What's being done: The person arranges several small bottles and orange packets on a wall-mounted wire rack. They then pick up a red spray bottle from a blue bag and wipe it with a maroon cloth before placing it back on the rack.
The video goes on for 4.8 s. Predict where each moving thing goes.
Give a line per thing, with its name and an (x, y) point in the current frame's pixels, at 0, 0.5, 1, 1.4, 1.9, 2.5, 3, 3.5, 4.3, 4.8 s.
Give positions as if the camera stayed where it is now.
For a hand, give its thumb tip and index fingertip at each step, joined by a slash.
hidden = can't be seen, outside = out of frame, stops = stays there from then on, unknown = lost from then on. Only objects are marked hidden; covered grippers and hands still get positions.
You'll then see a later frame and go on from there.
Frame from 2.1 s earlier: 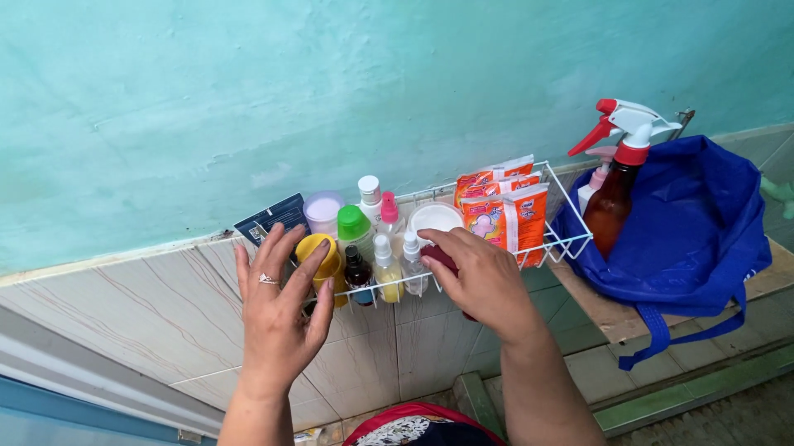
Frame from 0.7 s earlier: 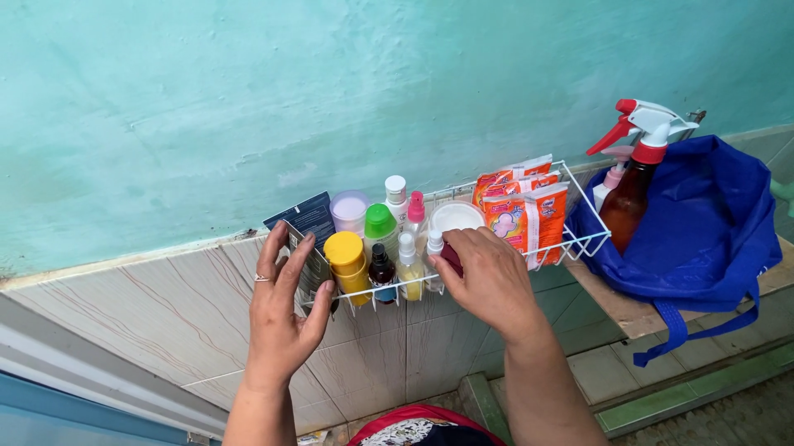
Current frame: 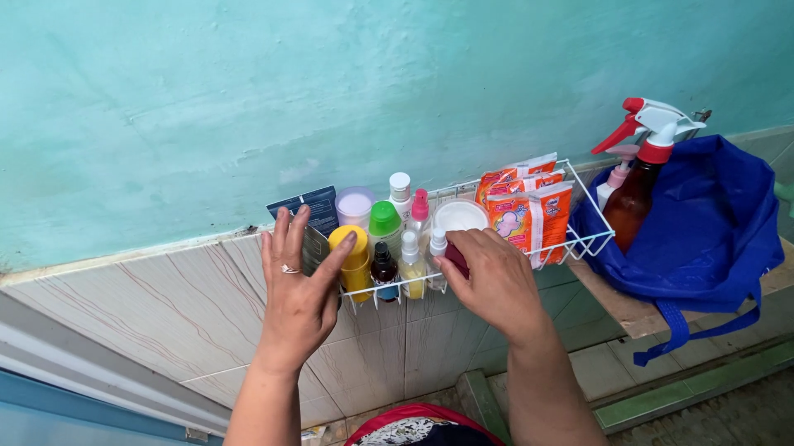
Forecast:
maroon cloth: (457, 258) (457, 257) (454, 258) (457, 257) (473, 255) (475, 274) (471, 298) (472, 310) (484, 311) (523, 305)
left hand: (335, 265)/(356, 236) (337, 262)/(360, 241) (336, 263)/(355, 240) (356, 268)/(358, 233) (354, 280)/(335, 239) (364, 333)/(372, 316) (370, 350)/(382, 335) (374, 353)/(388, 338) (389, 351)/(405, 340) (431, 349)/(449, 337)
right hand: (441, 258)/(445, 238) (442, 259)/(446, 238) (439, 260)/(443, 238) (440, 259)/(444, 237) (461, 244)/(462, 227) (467, 259)/(465, 242) (463, 281)/(462, 274) (468, 292)/(465, 286) (481, 292)/(478, 286) (520, 290)/(517, 284)

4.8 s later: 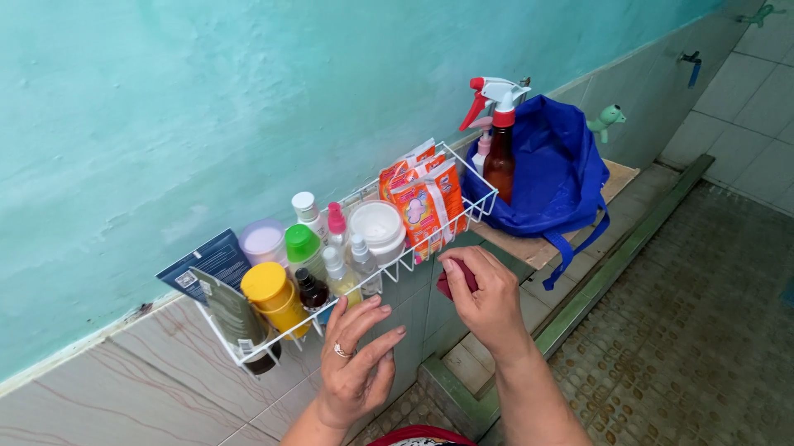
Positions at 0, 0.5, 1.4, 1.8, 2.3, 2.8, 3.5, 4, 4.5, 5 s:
amber spray bottle with red and white trigger: (500, 150) (500, 150) (500, 150) (500, 150) (500, 150) (495, 148) (508, 148) (519, 141) (536, 128) (553, 118)
maroon cloth: (455, 278) (511, 238) (573, 188) (581, 167) (542, 156) (521, 161) (518, 161) (528, 156) (551, 147) (583, 135)
left hand: (391, 353)/(403, 334) (447, 301)/(459, 284) (545, 215)/(538, 176) (546, 173)/(528, 133) (530, 161)/(503, 125) (528, 163)/(499, 124) (541, 165)/(517, 121) (544, 164)/(530, 117) (552, 161)/(546, 114) (556, 168)/(554, 110)
right hand: (449, 265)/(444, 261) (504, 227)/(497, 222) (564, 184)/(561, 174) (566, 159)/(558, 148) (533, 151)/(522, 129) (510, 162)/(498, 142) (514, 176)/(505, 143) (519, 168)/(517, 138) (531, 152)/(537, 128) (560, 144)/(565, 120)

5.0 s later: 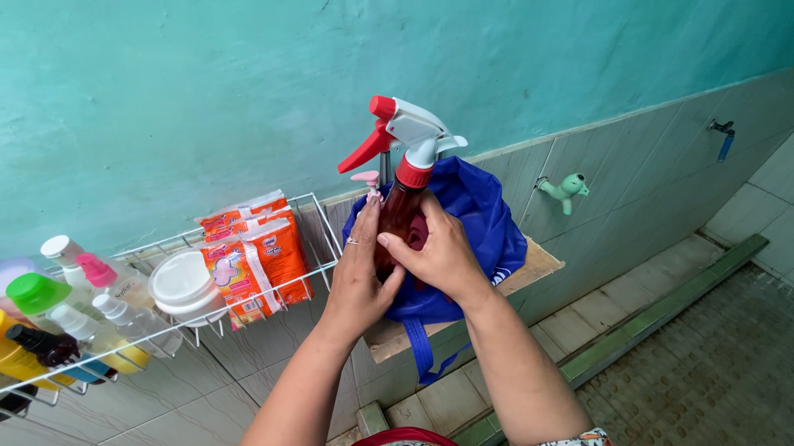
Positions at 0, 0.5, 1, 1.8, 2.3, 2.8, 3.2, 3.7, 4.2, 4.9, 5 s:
amber spray bottle with red and white trigger: (401, 204) (400, 219) (380, 243) (233, 310) (128, 377) (4, 420) outside outside outside outside outside
maroon cloth: (417, 234) (421, 256) (415, 301) (287, 362) (121, 375) outside outside outside outside outside outside
left hand: (398, 263)/(379, 200) (398, 273)/(375, 214) (399, 306)/(348, 239) (241, 387)/(210, 304) outside/(114, 364) outside outside outside outside outside outside
right hand: (381, 241)/(401, 212) (376, 264)/(398, 217) (395, 278)/(383, 224) (300, 313)/(289, 266) (144, 338)/(160, 306) outside outside outside outside outside outside

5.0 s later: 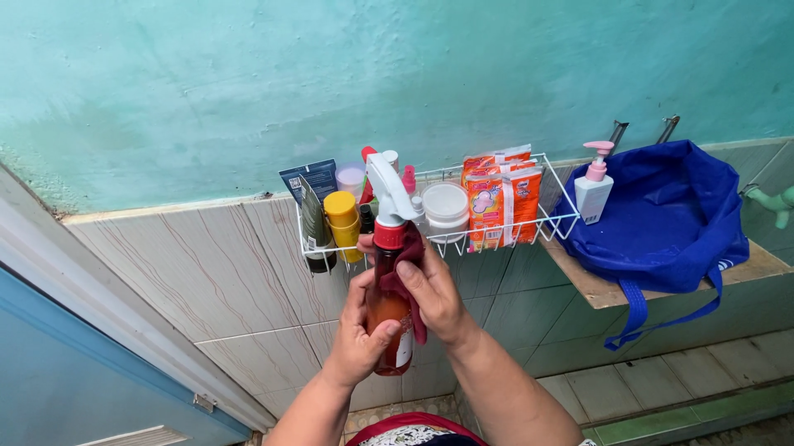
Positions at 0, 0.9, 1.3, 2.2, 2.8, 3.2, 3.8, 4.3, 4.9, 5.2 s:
amber spray bottle with red and white trigger: (390, 278) (410, 275) (396, 287) (392, 282) (379, 289) (370, 291) (398, 319) (393, 331) stops
maroon cloth: (408, 269) (429, 260) (415, 262) (403, 255) (391, 258) (362, 290) (400, 240) (386, 251) (433, 245) (385, 250)
left hand: (399, 322)/(387, 271) (386, 306)/(396, 279) (363, 303)/(412, 306) (377, 297)/(377, 260) (351, 287)/(363, 259) (346, 284)/(363, 256) (382, 303)/(417, 305) (397, 310)/(412, 299) (384, 309)/(399, 288) (394, 313)/(403, 280)
right hand: (399, 269)/(378, 234) (396, 265)/(392, 248) (384, 271)/(376, 251) (374, 261)/(378, 244) (374, 268)/(362, 255) (361, 304)/(372, 240) (400, 251)/(391, 220) (391, 261)/(379, 241) (460, 224)/(417, 223) (403, 258)/(400, 224)

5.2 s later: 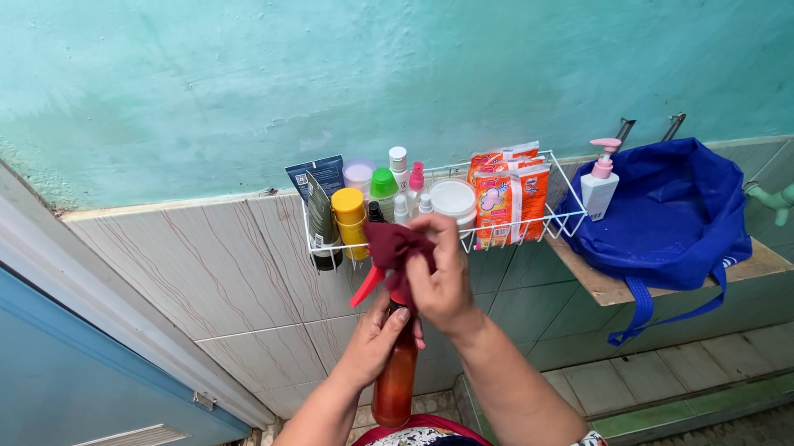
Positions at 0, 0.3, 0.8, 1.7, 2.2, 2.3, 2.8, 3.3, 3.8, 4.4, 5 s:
amber spray bottle with red and white trigger: (397, 334) (393, 334) (390, 335) (411, 329) (462, 331) (465, 333) (500, 340) (545, 341) (534, 329) (537, 330) (506, 319)
maroon cloth: (397, 250) (374, 253) (387, 266) (423, 275) (469, 266) (467, 270) (516, 282) (568, 263) (569, 279) (561, 263) (535, 273)
left hand: (403, 313)/(411, 280) (395, 311)/(402, 285) (393, 311)/(402, 295) (417, 310)/(423, 285) (472, 318)/(475, 291) (499, 304)/(496, 281) (504, 319)/(504, 311) (556, 321)/(555, 296) (531, 313)/(537, 305) (548, 313)/(552, 299) (504, 303)/(512, 299)
right hand: (415, 258)/(413, 224) (393, 266)/(382, 247) (405, 275)/(393, 257) (438, 288)/(431, 271) (484, 274)/(478, 259) (481, 278)/(477, 266) (532, 292)/(526, 279) (586, 270)/(589, 255) (588, 294)/(584, 278) (583, 268)/(581, 250) (557, 286)/(553, 268)

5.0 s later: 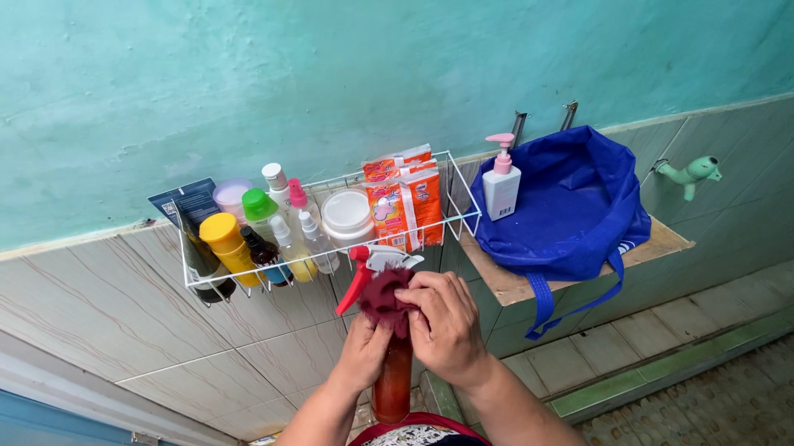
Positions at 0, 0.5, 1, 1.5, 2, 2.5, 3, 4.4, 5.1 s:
maroon cloth: (387, 299) (402, 286) (364, 306) (357, 322) (352, 328) (356, 323) (370, 309) (357, 325) (359, 322)
left hand: (389, 322)/(401, 316) (409, 330)/(422, 319) (405, 338)/(412, 335) (394, 330)/(399, 323) (395, 329)/(399, 312) (395, 330)/(399, 311) (397, 329)/(403, 315) stops
right hand: (414, 309)/(401, 293) (422, 288)/(410, 273) (386, 312)/(370, 299) (376, 326)/(360, 311) (371, 332)/(354, 319) (373, 327)/(358, 314) (390, 311)/(372, 296) (379, 329)/(357, 314) (380, 325)/(359, 313)

